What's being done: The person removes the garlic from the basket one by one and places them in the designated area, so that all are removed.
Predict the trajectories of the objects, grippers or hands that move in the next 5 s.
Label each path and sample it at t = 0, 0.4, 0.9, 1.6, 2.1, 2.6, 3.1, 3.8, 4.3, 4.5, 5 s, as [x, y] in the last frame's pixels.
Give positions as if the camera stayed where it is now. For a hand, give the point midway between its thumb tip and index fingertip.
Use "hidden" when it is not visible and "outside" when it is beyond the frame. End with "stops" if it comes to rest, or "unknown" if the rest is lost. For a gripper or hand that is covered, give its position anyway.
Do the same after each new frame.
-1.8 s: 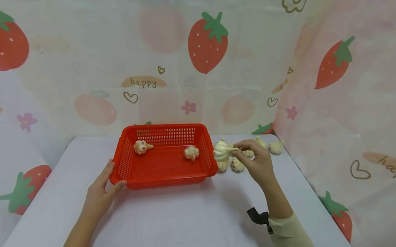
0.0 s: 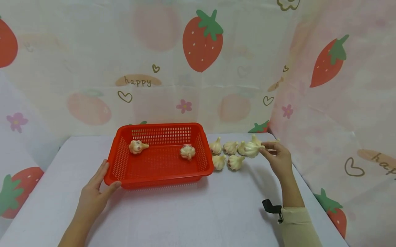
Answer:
white garlic bulb: [251, 149] [253, 153] [252, 161] stops
right hand: [254, 145] [254, 148] [253, 153] [250, 154] [251, 153] [253, 148] [244, 136] [200, 107] [165, 106] [157, 111] [147, 125]

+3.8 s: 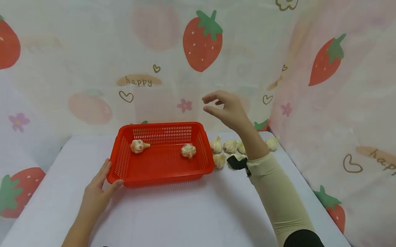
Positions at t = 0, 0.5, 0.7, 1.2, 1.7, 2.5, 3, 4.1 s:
purple-marked garlic bulb: [138, 146] [138, 146] [138, 146] [138, 146] [138, 146] [138, 146] [138, 146] [138, 138]
right hand: [201, 106] [166, 106] [158, 110] [148, 125] [147, 135] [147, 144] [148, 147] [149, 137]

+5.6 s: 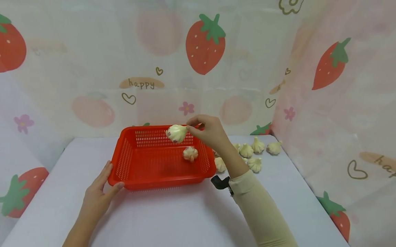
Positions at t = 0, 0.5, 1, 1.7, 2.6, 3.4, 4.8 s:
purple-marked garlic bulb: [176, 133] [197, 137] [213, 146] [228, 150] [258, 146] [268, 152] [268, 162]
right hand: [185, 128] [206, 132] [222, 142] [237, 147] [263, 144] [271, 148] [266, 155]

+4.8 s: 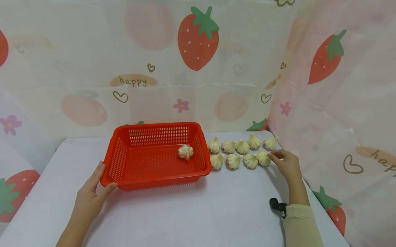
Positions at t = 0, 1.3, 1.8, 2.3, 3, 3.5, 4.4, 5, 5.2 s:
right hand: [263, 151] [262, 140] [244, 139] [225, 133] [195, 120] [180, 120] [180, 136] [180, 143] [181, 145]

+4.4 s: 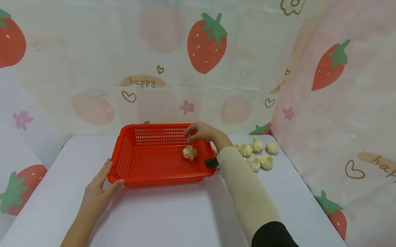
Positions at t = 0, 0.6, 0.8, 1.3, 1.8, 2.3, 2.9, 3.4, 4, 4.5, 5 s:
white garlic bulb: [189, 152] [189, 152] [189, 153] [190, 153] [191, 153] [190, 154] [191, 153] [192, 151] [191, 150] [187, 141] [191, 136]
right hand: [185, 137] [185, 144] [185, 146] [185, 149] [185, 147] [185, 150] [186, 151] [186, 149] [184, 144] [181, 136] [185, 130]

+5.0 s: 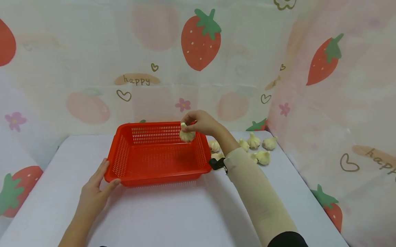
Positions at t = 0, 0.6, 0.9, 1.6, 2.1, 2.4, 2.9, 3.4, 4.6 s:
white garlic bulb: [187, 134] [194, 136] [199, 139] [221, 149] [239, 144] [255, 140] [272, 140] [278, 144] [277, 156]
right hand: [181, 128] [191, 129] [198, 131] [222, 143] [238, 139] [254, 134] [271, 135] [278, 139] [275, 150]

